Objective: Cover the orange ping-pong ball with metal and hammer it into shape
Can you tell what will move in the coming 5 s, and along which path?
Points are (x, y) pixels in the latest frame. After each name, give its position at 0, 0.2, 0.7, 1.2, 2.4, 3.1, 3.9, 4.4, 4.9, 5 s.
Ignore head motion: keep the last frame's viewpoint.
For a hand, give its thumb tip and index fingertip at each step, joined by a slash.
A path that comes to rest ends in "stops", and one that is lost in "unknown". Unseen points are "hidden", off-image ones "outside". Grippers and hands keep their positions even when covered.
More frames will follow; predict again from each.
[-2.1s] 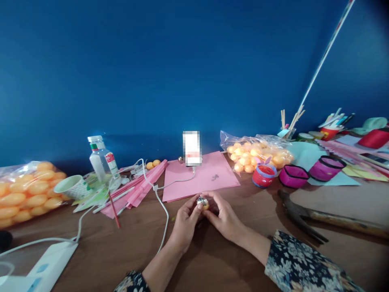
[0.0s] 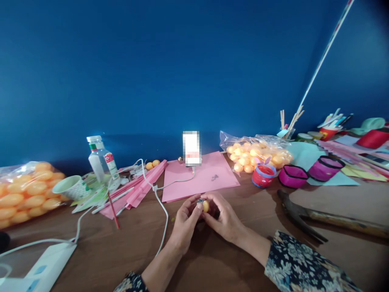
orange ping-pong ball with metal tacks: (204, 205) (204, 206) (203, 206) (204, 206) (203, 207) (206, 210) (207, 213) (205, 211) stops
claw hammer with wooden handle: (331, 219) (331, 219) (331, 219) (331, 219) (315, 227) (271, 256) (256, 251) (252, 248) (259, 246) (253, 248)
left hand: (201, 205)/(201, 195) (202, 206)/(201, 196) (199, 205)/(203, 201) (203, 207)/(202, 197) (210, 212)/(204, 198) (214, 219)/(208, 199) (216, 221)/(214, 203) (212, 216)/(210, 199) stops
right hand: (206, 213)/(203, 199) (204, 212)/(205, 201) (205, 214)/(204, 200) (237, 237)/(230, 218) (344, 243)/(324, 229) (273, 277)/(259, 258) (254, 267)/(241, 250) (254, 263)/(243, 252) (257, 260)/(246, 251) (255, 263)/(244, 253)

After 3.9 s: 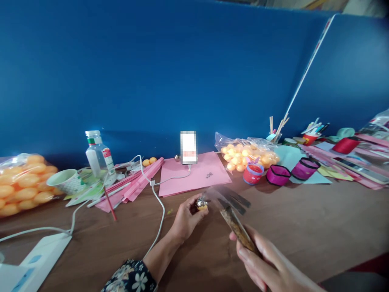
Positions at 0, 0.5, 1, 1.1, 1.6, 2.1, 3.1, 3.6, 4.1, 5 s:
claw hammer with wooden handle: (243, 236) (240, 234) (246, 231) (241, 233) (242, 233) (238, 239) (241, 235) (245, 236) (244, 235) (250, 231)
left hand: (210, 211)/(208, 196) (206, 206)/(204, 192) (207, 207)/(203, 193) (207, 209)/(203, 193) (207, 209)/(202, 195) (203, 209)/(201, 196) (206, 207)/(200, 194) (206, 207)/(200, 194) (206, 208)/(204, 195) (197, 198)/(200, 194)
right hand: (241, 244)/(231, 235) (241, 241)/(232, 237) (244, 238)/(235, 235) (242, 241)/(233, 237) (242, 241)/(233, 235) (238, 247)/(230, 240) (243, 244)/(234, 239) (246, 245)/(235, 239) (246, 245)/(236, 239) (249, 238)/(239, 233)

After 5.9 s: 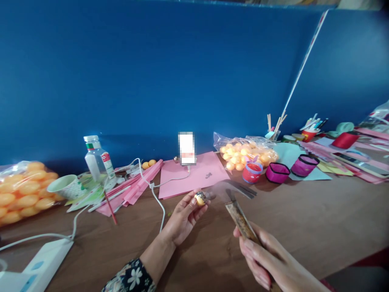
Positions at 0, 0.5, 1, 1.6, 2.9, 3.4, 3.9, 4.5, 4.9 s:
claw hammer with wooden handle: (247, 230) (245, 231) (250, 229) (248, 228) (246, 232) (246, 231) (243, 232) (299, 224) (302, 220)
left hand: (197, 200)/(199, 190) (198, 202)/(200, 193) (197, 201)/(199, 193) (196, 201)/(198, 194) (197, 200)/(201, 196) (195, 198)/(200, 194) (196, 199)/(198, 198) (199, 202)/(201, 198) (199, 202)/(202, 198)
right hand: (246, 239)/(238, 235) (245, 238)/(238, 235) (248, 237)/(239, 233) (247, 235)/(238, 232) (245, 239)/(237, 237) (246, 239)/(237, 236) (245, 238)/(236, 237) (298, 225)/(297, 219) (301, 220)/(300, 215)

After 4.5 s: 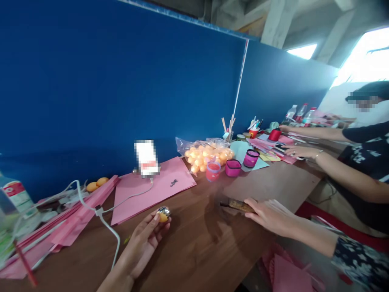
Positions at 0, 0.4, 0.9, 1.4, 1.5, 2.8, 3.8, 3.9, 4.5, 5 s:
orange ping-pong ball with metal tacks: (163, 215) (163, 215) (163, 216) (163, 216) (161, 216) (161, 221) (158, 218) (156, 218) (158, 218) (161, 217)
claw hammer with wooden handle: (250, 209) (253, 205) (257, 197) stops
left hand: (159, 217)/(162, 211) (159, 217)/(163, 212) (160, 216)/(163, 212) (160, 217)/(164, 212) (159, 218)/(161, 212) (157, 220)/(161, 218) (151, 220)/(157, 215) (151, 218)/(156, 215) (153, 217)/(158, 214) (156, 216)/(161, 214)
right hand: (248, 212)/(248, 206) (250, 207)/(250, 202) (250, 198)/(246, 195) (209, 204)/(203, 198) (188, 204)/(184, 201) (179, 184)/(178, 185) (176, 187)/(175, 186) stops

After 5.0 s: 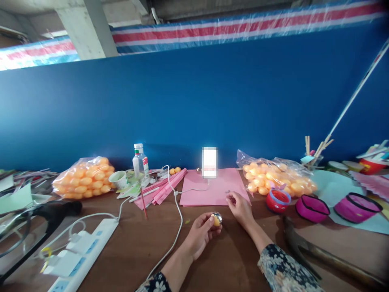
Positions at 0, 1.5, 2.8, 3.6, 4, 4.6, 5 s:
orange ping-pong ball with metal tacks: (216, 219) (219, 222) (219, 221) (223, 226) (225, 229) (223, 226) (223, 226)

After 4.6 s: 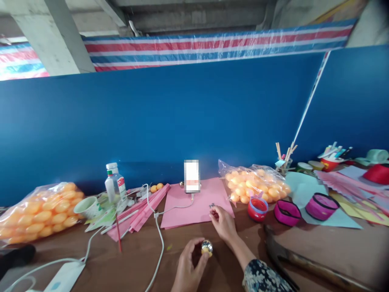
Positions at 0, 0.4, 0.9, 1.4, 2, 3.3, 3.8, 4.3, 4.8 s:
orange ping-pong ball with metal tacks: (207, 249) (208, 254) (211, 254) (211, 253) (200, 225) (166, 229) (193, 215) (192, 209) (192, 209)
white charging cable: (163, 247) (163, 247) (163, 247) (163, 247) (163, 247) (163, 247) (163, 247) (163, 247) (154, 256)
left hand: (206, 252)/(206, 242) (207, 253)/(207, 243) (207, 251)/(205, 241) (208, 247)/(207, 240) (199, 224)/(199, 219) (168, 229)/(168, 219) (195, 214)/(196, 211) (157, 253)/(159, 242) outside

